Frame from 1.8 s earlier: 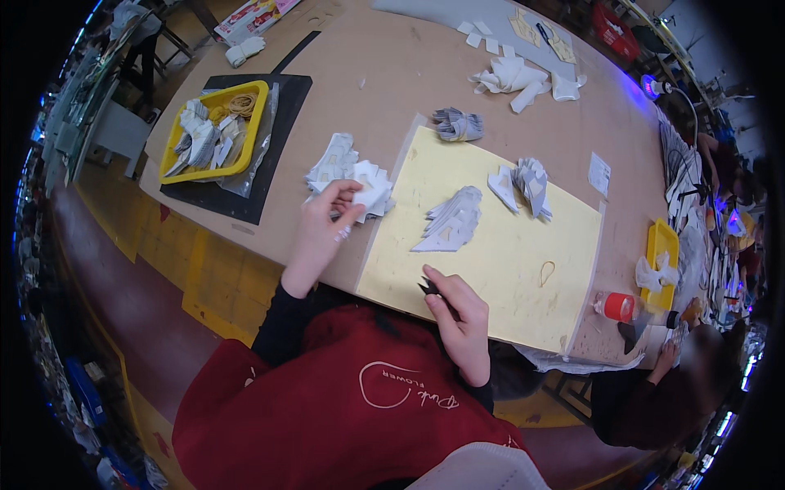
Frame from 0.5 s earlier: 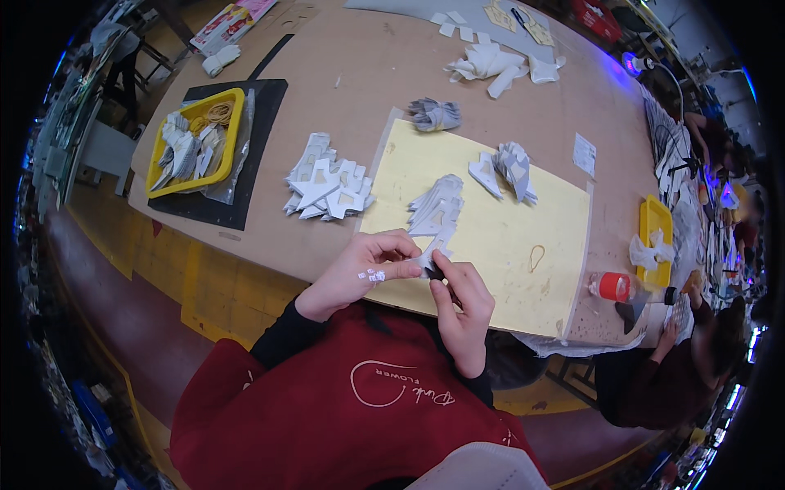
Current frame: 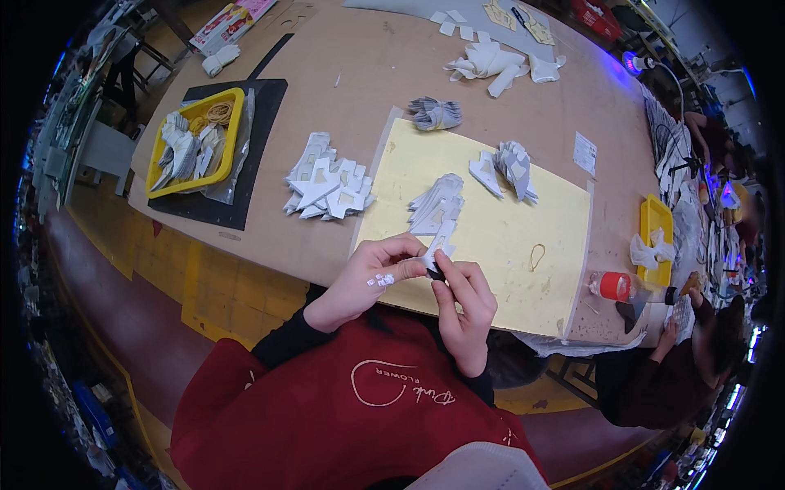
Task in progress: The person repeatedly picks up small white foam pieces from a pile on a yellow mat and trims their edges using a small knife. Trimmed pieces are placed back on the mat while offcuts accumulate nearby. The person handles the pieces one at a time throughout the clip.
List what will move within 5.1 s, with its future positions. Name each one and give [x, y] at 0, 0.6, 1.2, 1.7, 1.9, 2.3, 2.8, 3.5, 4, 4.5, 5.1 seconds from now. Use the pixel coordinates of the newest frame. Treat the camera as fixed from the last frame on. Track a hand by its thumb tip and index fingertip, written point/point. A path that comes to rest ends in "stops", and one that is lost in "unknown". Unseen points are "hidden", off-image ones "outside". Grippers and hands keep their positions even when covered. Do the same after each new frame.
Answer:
black thread snips: [437, 274] [445, 265] [408, 276] [471, 284] [479, 281] [465, 279] [446, 286] [432, 276] [436, 287] [432, 293] [439, 287]
white foam cutout piece: [439, 245] [444, 242] [441, 240] [425, 272] [434, 268] [428, 270] [422, 257] [421, 254] [430, 252] [420, 246] [422, 265]
left hand: [425, 269]/[428, 267] [428, 268]/[432, 266] [423, 249]/[420, 246] [425, 277]/[422, 270] [428, 286]/[421, 274] [426, 283]/[412, 278] [420, 274]/[427, 264] [422, 276]/[426, 268] [423, 264]/[431, 255] [413, 252]/[423, 248] [413, 270]/[428, 269]
right hand: [434, 282]/[439, 253] [438, 279]/[442, 261] [401, 294]/[396, 274] [443, 277]/[452, 268] [450, 272]/[456, 274] [445, 268]/[451, 257] [430, 286]/[436, 257] [431, 282]/[433, 261] [428, 299]/[426, 284] [426, 300]/[424, 270] [429, 291]/[431, 265]

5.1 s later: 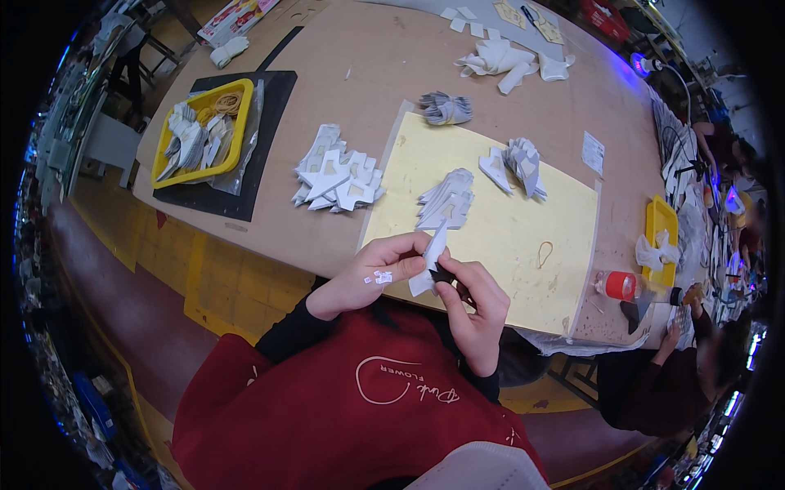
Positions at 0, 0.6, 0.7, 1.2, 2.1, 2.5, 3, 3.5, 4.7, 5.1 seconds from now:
black thread snips: [449, 281] [452, 284] [452, 284] [460, 285] [472, 279] [470, 280] [449, 280] [466, 279] stops
white foam cutout piece: [432, 258] [432, 260] [432, 261] [432, 261] [376, 201] [337, 185] hidden hidden hidden hidden
white foam cutout piece: hidden hidden hidden hidden hidden hidden [444, 214] [444, 214] [444, 214] [449, 238]
left hand: [424, 263]/[438, 263] [425, 267]/[441, 266] [425, 267]/[441, 266] [426, 265]/[440, 262] [379, 213]/[376, 183] [322, 189]/[310, 167] [429, 269]/[429, 265] [436, 261]/[440, 254] [437, 231]/[428, 225] [434, 244]/[426, 239]
right hand: [438, 285]/[441, 259] [438, 286]/[443, 262] [437, 286]/[443, 262] [438, 285]/[447, 258] [461, 285]/[469, 259] [452, 278]/[460, 257] [439, 282]/[445, 265] [450, 278]/[458, 261] stops

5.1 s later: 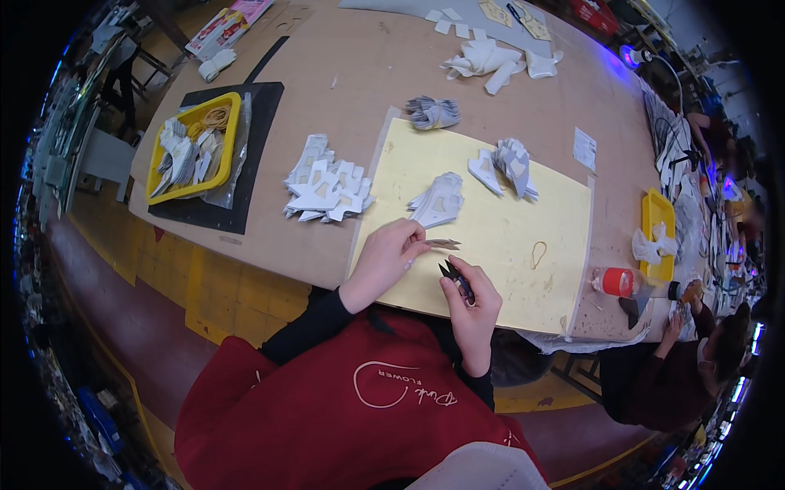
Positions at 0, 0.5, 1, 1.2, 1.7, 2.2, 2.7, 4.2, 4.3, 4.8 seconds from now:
white foam cutout piece: [439, 244] [437, 241] [431, 248] [431, 249] [433, 250] [432, 251] [432, 252] [329, 192] hidden hidden
left hand: [427, 248]/[418, 244] [430, 268]/[430, 261] [432, 272]/[429, 262] stops

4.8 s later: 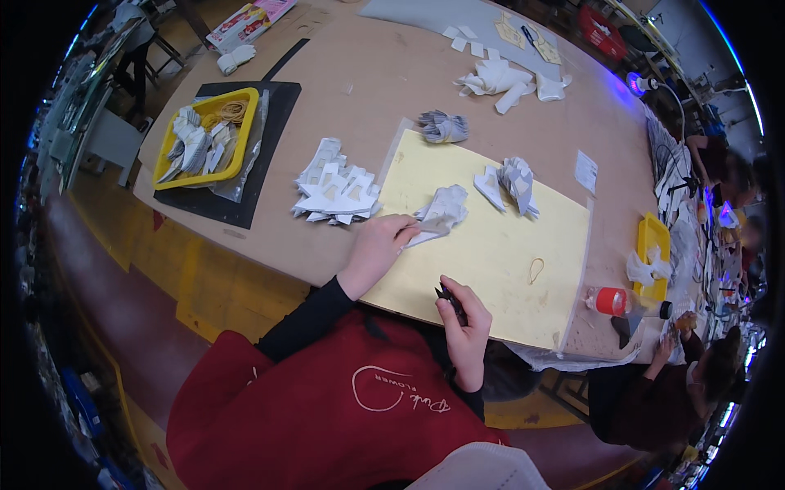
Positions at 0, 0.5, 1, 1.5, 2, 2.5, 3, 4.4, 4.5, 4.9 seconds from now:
black thread snips: [451, 301] [453, 288] [454, 294] [456, 297] [451, 297] [419, 289] [448, 296] [442, 278] [441, 278] [446, 283]
white foam cutout piece: [433, 224] [441, 258] [442, 265] [445, 267] [448, 262] [441, 248] [335, 198] hidden hidden hidden
white foam cutout piece: hidden hidden hidden hidden hidden hidden [432, 226] [437, 251] stops
left hand: [417, 233]/[412, 222] [430, 275]/[429, 272] [429, 285]/[431, 275] [431, 288]/[432, 279] [432, 279]/[433, 271] [424, 259]/[415, 254] [315, 201]/[307, 194] [420, 271]/[407, 243] [420, 273]/[406, 244] [422, 271]/[404, 253]
right hand: [439, 302]/[444, 279] [443, 289]/[449, 266] [441, 294]/[450, 272] [444, 295]/[451, 274] [453, 292]/[449, 275] [411, 305]/[408, 287] [441, 302]/[456, 264] [437, 287]/[444, 263] stops

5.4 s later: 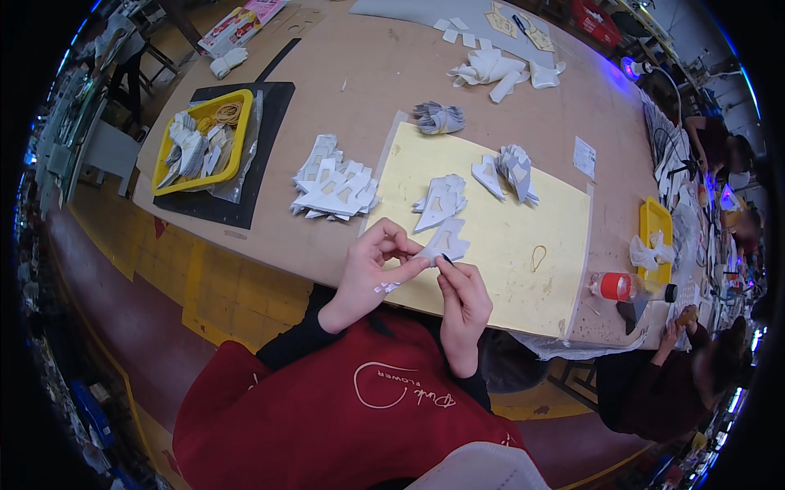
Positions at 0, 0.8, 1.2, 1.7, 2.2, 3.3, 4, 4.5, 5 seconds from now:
black thread snips: [446, 261] [412, 295] [443, 291] [441, 292] [449, 278] [455, 282] [449, 267] [417, 279] [441, 287]
white foam cutout piece: [444, 244] [369, 189] [332, 177] [332, 177] [332, 177] [332, 177] [332, 177] [332, 177] hidden
white foam cutout piece: hidden [437, 207] [437, 207] [427, 229] [443, 234] [448, 249] [452, 249] [449, 239] [344, 185]
left hand: [424, 261]/[406, 249] [362, 207]/[356, 192] [420, 221]/[414, 200] [409, 223]/[404, 218] [424, 250]/[419, 234] [427, 274]/[424, 249] [429, 271]/[421, 246] [430, 255]/[424, 228] [335, 191]/[330, 177]
right hand: [440, 277]/[441, 257] [409, 303]/[403, 272] [434, 296]/[432, 271] [429, 294]/[430, 268] [441, 281]/[444, 258] [443, 285]/[450, 261] [444, 283]/[446, 262] [419, 297]/[412, 276] [433, 291]/[430, 262]

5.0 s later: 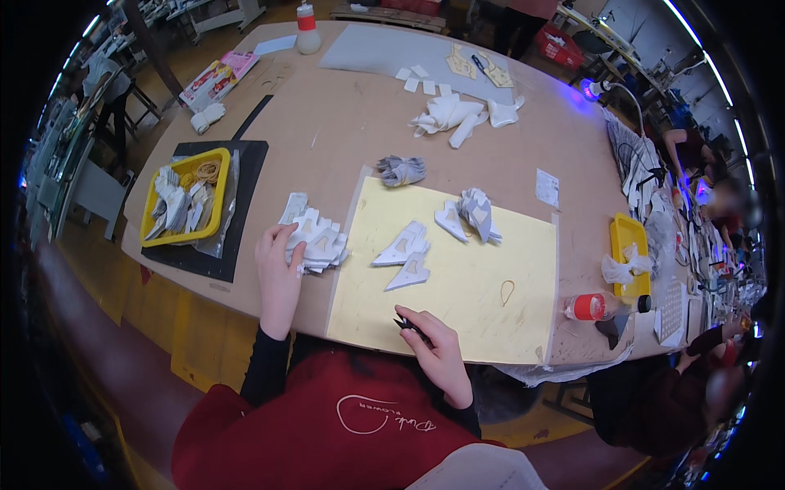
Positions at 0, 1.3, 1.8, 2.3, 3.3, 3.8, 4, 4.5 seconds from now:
black thread snips: [412, 328] [434, 313] [431, 313] [428, 312] [424, 312] [391, 317] [375, 328] [419, 290]
white foam cutout piece: [408, 273] [431, 286] [427, 285] [424, 284] [427, 292] [416, 279] [392, 259] hidden
left hand: [309, 245]/[304, 232] [413, 312]/[416, 299] [412, 311]/[417, 302] [407, 311]/[412, 303] [406, 314]/[411, 308] [399, 295]/[399, 284] [374, 276]/[370, 263] [355, 253]/[349, 235]
right hand: [404, 333]/[400, 306] [427, 320]/[433, 296] [424, 318]/[429, 296] [422, 319]/[426, 297] [420, 324]/[422, 304] [391, 333]/[385, 313] [379, 337]/[368, 311] [425, 300]/[425, 279]

